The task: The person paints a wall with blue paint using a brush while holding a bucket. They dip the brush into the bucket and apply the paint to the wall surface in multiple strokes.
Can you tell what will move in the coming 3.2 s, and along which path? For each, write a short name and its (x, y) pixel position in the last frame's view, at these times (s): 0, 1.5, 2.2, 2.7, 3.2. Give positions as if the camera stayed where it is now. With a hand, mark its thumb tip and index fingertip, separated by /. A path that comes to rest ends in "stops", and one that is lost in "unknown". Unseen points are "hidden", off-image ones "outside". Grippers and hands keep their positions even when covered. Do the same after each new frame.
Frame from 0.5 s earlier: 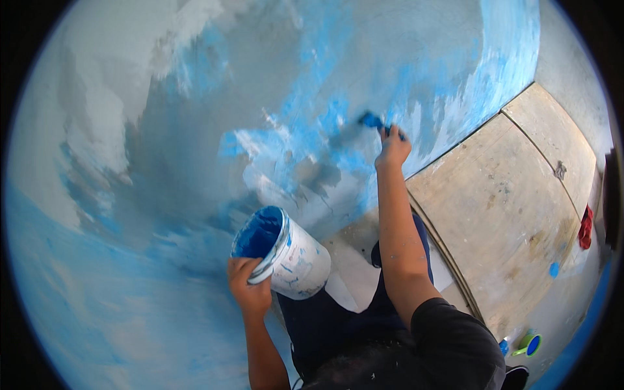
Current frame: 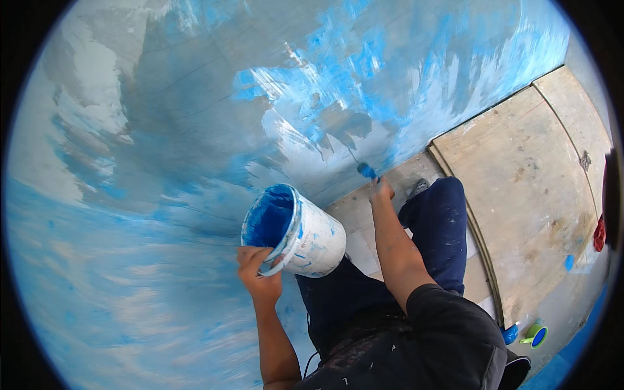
white paint bucket: (293, 232) (277, 233) (270, 236) stops
blue paintbrush: (370, 174) (335, 156) (317, 162) (307, 168) (287, 157)
right hand: (386, 172)/(383, 173) (353, 168)/(350, 164) (328, 173)/(318, 170) (316, 175)/(309, 174) (305, 170)/(298, 170)

